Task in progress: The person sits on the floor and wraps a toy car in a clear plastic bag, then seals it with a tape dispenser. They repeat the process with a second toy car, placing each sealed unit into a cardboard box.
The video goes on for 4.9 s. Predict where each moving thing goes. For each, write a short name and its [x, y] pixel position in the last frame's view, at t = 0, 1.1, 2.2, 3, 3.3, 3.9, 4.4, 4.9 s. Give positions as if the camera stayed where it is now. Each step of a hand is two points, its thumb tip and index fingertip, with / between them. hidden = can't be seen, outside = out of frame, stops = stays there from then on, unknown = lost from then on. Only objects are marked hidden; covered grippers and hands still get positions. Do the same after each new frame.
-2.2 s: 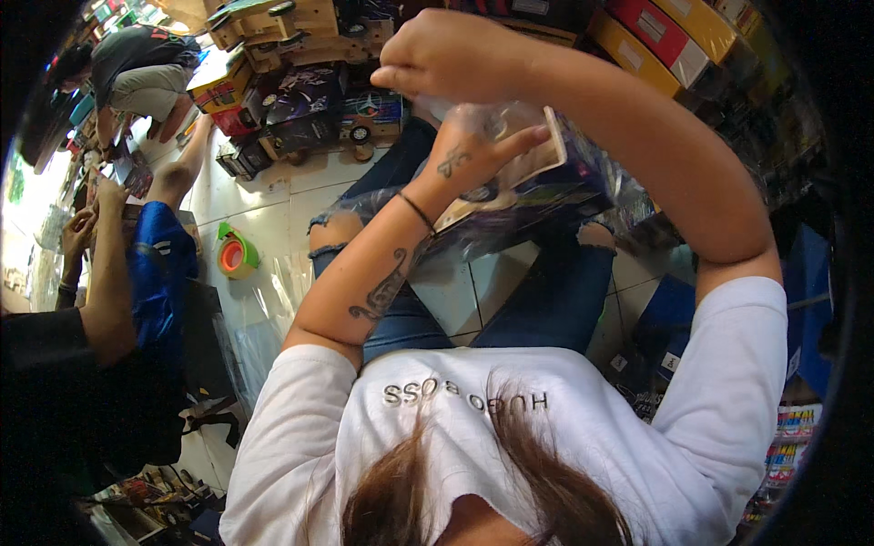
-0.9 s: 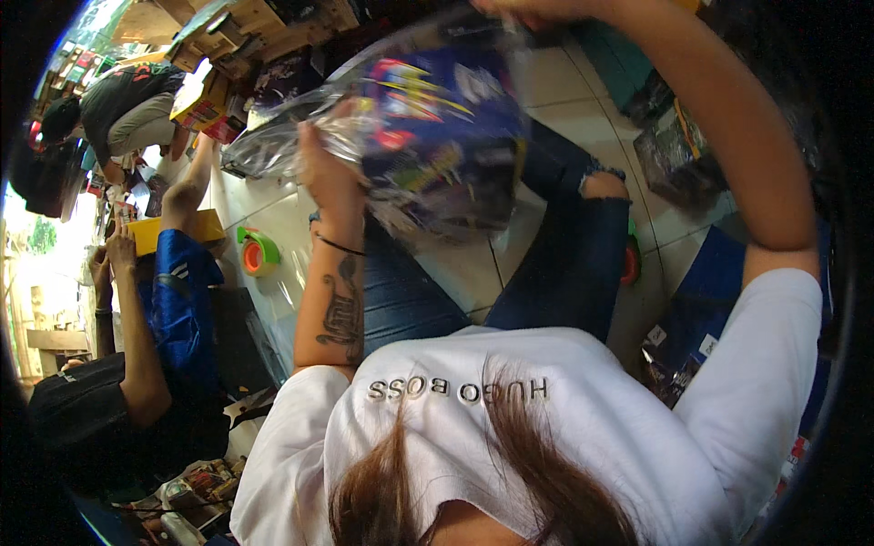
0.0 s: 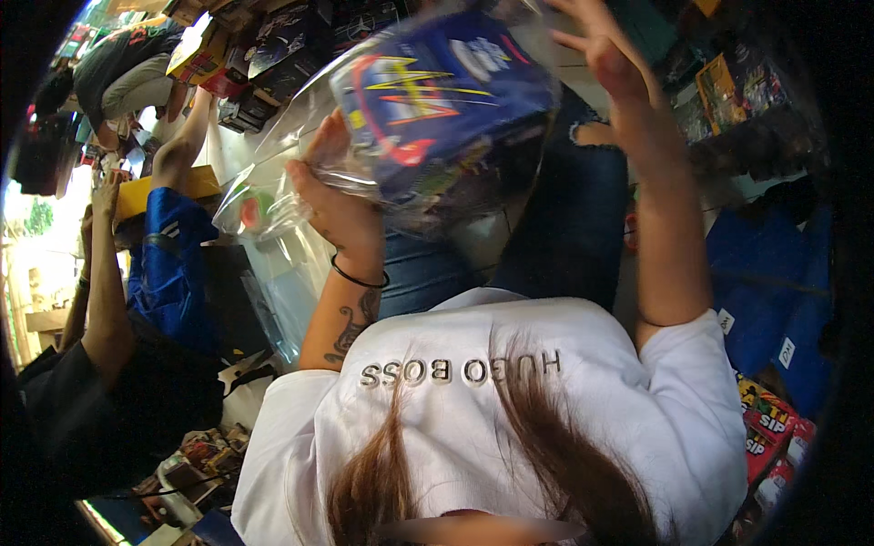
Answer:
blue wooden toy truck: [444, 123] [428, 135] [403, 120] [432, 138] [431, 144] [439, 150] [437, 159] [431, 167]
clear plastic bag: [403, 136] [373, 153] [334, 147] [320, 163] [311, 166] [315, 170] [308, 184] [406, 156]
left hand: [287, 165]/[331, 119] [297, 171]/[291, 145] [472, 191]/[423, 93] [428, 139]/[398, 75] [414, 140]/[394, 80] [407, 136]/[385, 80] [423, 141]/[385, 80] [424, 162]/[382, 109]
right hand: [534, 29]/outside outside [400, 47]/[396, 34] [415, 71]/[396, 63] [420, 95]/[398, 79] [431, 101]/[410, 85] [437, 111]/[414, 96] [446, 120]/[432, 91]

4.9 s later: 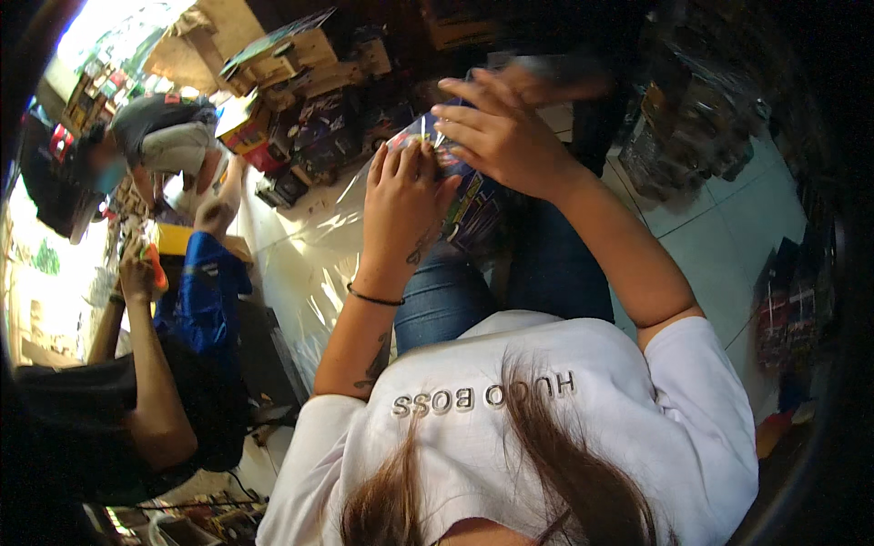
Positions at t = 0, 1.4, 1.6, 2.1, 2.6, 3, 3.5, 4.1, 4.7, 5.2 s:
blue wooden toy truck: [462, 184] [460, 146] [456, 156] [448, 160] [443, 160] [447, 159] [453, 169] [436, 158] [440, 156] [451, 168]
clear plastic bag: [444, 177] [396, 184] [404, 182] [405, 191] [402, 191] [403, 186] [407, 197] [395, 190] [396, 183] [428, 173]
green and orange tape dispenser: hidden [453, 65] [418, 81] [407, 66] [390, 43] [403, 79] [404, 67] [473, 202] [514, 294] [644, 258]
left hand: [457, 179]/[426, 146] [486, 171]/[450, 145] [488, 174]/[452, 154] [491, 180]/[455, 161] [485, 173]/[449, 155] [487, 176]/[450, 152] [492, 189]/[459, 159] [479, 184]/[447, 154] [463, 205]/[496, 161] [446, 296]/[473, 244]
right hand: [471, 145]/[460, 128] [463, 6]/outside [414, 49]/[405, 44] [421, 49]/[416, 45] [399, 32]/[395, 23] [403, 56]/[399, 49] [411, 52]/[412, 45] [507, 195]/[482, 136] [516, 310]/[511, 277] [648, 258]/[662, 250]

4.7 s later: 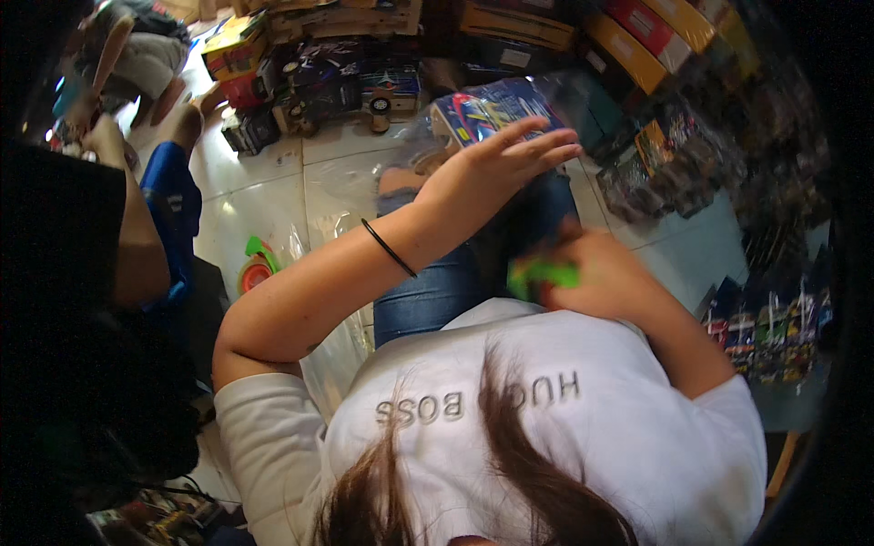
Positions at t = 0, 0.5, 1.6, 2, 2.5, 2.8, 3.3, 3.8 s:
blue wooden toy truck: [492, 130] [485, 145] [500, 158] [502, 177] [496, 182] [488, 188] stops
clear plastic bag: [437, 143] [460, 144] [500, 133] [497, 162] [475, 171] [476, 177] [486, 171] [488, 180]
green and orange tape dispenser: [544, 277] [604, 270] [614, 284] stops
left hand: [506, 183]/[562, 151] [452, 273]/[495, 224] [376, 18]/[349, 44] [352, 151]/[350, 175] [343, 169]/[315, 156] [432, 184]/[424, 168] [457, 164]/[449, 139] [471, 166]/[460, 163]
right hand: [549, 293]/[540, 262] [608, 271]/[619, 266] [606, 161]/[596, 158] [604, 136]/[593, 134] [500, 163]/[500, 148] [498, 159]/[501, 154] [495, 150]/[494, 148] [480, 169]/[478, 160]

